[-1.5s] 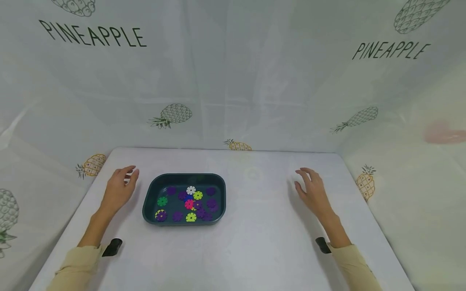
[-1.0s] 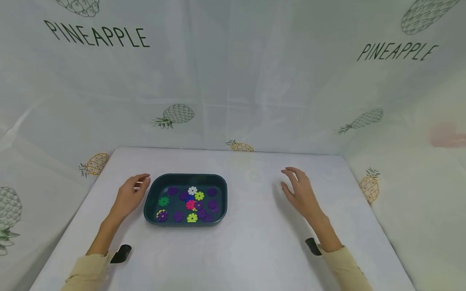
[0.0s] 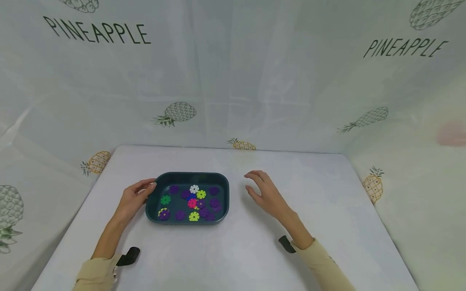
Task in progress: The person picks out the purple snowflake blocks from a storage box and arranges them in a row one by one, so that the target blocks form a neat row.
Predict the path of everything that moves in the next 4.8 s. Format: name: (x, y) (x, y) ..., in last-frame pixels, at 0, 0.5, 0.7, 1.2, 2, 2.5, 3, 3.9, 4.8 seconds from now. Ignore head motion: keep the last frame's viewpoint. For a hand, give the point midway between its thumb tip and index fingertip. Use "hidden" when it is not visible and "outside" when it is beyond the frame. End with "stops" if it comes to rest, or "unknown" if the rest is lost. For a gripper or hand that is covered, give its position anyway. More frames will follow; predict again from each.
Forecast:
purple snowflake block: (201, 205) (201, 205) (201, 205) (201, 205) (201, 202) (201, 197) (215, 183) (242, 175) (236, 175)
right hand: (247, 184) (220, 192) (214, 193) (201, 201) (198, 207) (199, 200) (214, 185) (244, 174) (236, 174)

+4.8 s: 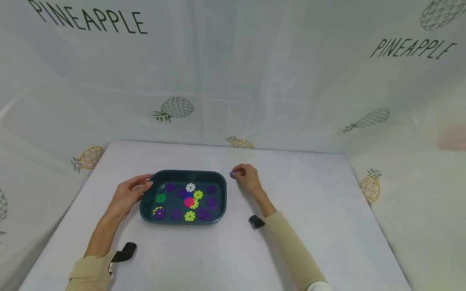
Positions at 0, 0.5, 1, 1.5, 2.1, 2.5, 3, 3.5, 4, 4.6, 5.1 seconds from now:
purple snowflake block: (202, 213) (202, 213) (202, 213) (202, 213) (202, 213) (202, 204) (201, 197) (207, 190) (222, 173) (241, 171) (246, 174)
right hand: (234, 173) (229, 170) (213, 177) (205, 189) (204, 202) (202, 203) (199, 200) (205, 192) (221, 175) (243, 171) (247, 174)

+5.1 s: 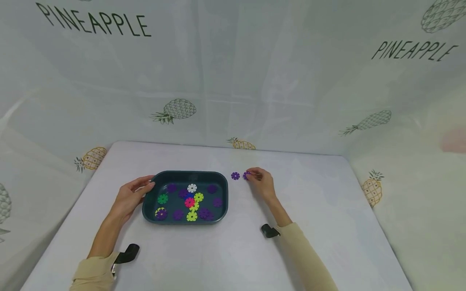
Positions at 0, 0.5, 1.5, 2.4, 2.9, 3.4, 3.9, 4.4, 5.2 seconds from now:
purple snowflake block: (204, 213) (204, 213) (204, 213) (204, 213) (203, 212) (202, 209) (200, 203) (201, 195) (233, 176)
right hand: (249, 175) (248, 175) (233, 177) (202, 213) (200, 219) (199, 215) (197, 209) (200, 198) (235, 176)

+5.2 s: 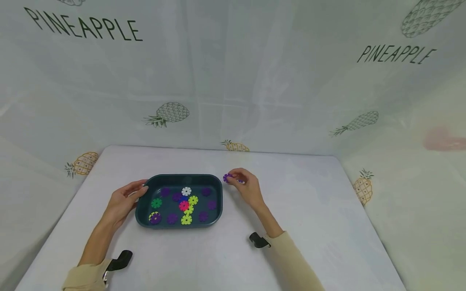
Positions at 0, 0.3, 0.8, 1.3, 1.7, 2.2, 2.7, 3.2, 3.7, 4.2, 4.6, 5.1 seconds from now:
purple snowflake block: (227, 178) (241, 174) (251, 179) stops
purple snowflake block: (203, 217) (203, 217) (203, 217) (203, 217) (203, 217) (203, 217) (203, 217) (203, 217) (203, 217) (202, 215) (201, 208) (207, 190)
right hand: (229, 178) (243, 175) (254, 179) (254, 179) (256, 177) (244, 177) (221, 183) (204, 200) (199, 215) (200, 218) (197, 213) (207, 193)

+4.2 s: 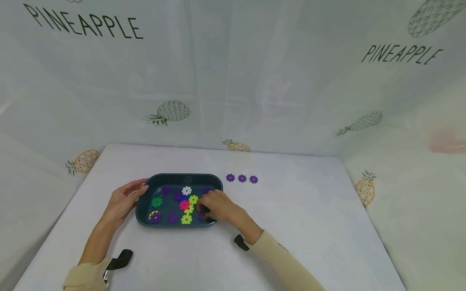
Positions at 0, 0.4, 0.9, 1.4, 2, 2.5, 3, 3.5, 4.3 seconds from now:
purple snowflake block: (202, 215) (201, 208) (208, 190) (230, 177) (251, 173) (263, 177) (265, 179) stops
right hand: (200, 218) (198, 213) (208, 193) (232, 177) (254, 173) (266, 177) (268, 178) (264, 177) (233, 179)

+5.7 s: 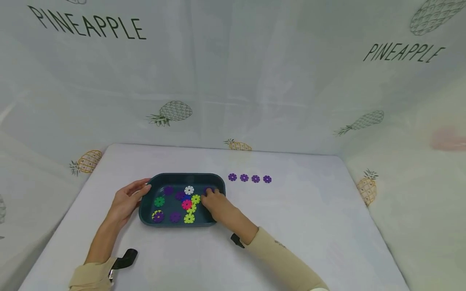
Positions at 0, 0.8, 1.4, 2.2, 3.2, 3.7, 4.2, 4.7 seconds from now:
purple snowflake block: hidden (210, 201) (207, 200) (230, 183) (265, 174) (275, 176) (278, 179) hidden
right hand: (206, 206) (207, 207) (207, 205) (232, 185) (268, 175) (279, 175) (282, 178) (277, 176)

